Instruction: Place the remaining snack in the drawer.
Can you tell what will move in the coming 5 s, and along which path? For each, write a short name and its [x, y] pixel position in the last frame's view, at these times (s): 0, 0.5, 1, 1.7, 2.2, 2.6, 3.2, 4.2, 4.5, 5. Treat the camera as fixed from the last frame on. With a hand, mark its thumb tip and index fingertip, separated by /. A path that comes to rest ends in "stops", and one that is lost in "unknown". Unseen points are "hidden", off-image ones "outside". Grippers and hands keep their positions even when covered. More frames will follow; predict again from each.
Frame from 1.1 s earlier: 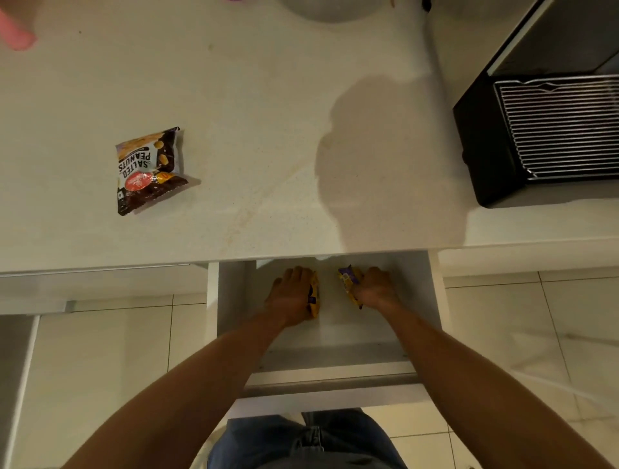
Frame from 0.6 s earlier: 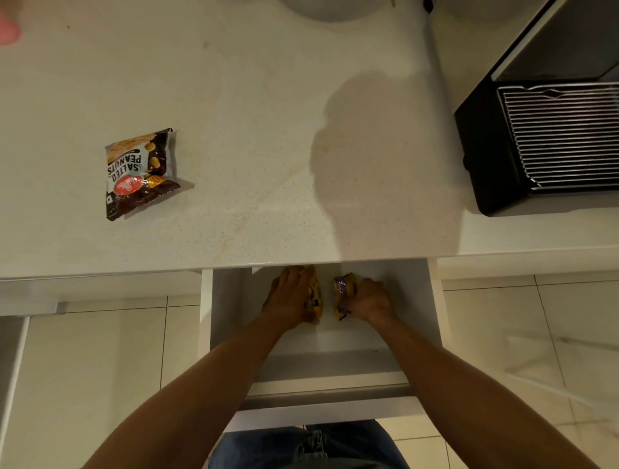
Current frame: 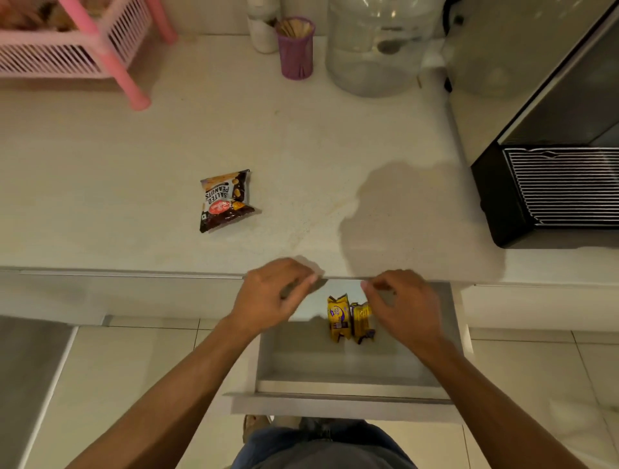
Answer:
salted peanuts bag: [225, 200] [230, 194] [278, 240] [319, 325] [320, 321] [322, 316] [327, 320] [305, 375] [305, 375] hidden
white kitchen drawer: [354, 350] [354, 350] [354, 350] [354, 350] [354, 350] [354, 350] [354, 350] [357, 348] [356, 336] [352, 308]
left hand: [307, 271]/[306, 267] [240, 190]/[221, 167] [279, 242]/[275, 216] [318, 316]/[308, 301] [310, 319]/[304, 294] [323, 330]/[312, 292] [328, 335]/[320, 295] [344, 414]/[356, 370] [345, 381]/[353, 319] [342, 323]/[328, 260]
right hand: [368, 279]/[377, 285] [385, 225]/[416, 200] [386, 223]/[409, 200] [389, 222]/[410, 201] stops

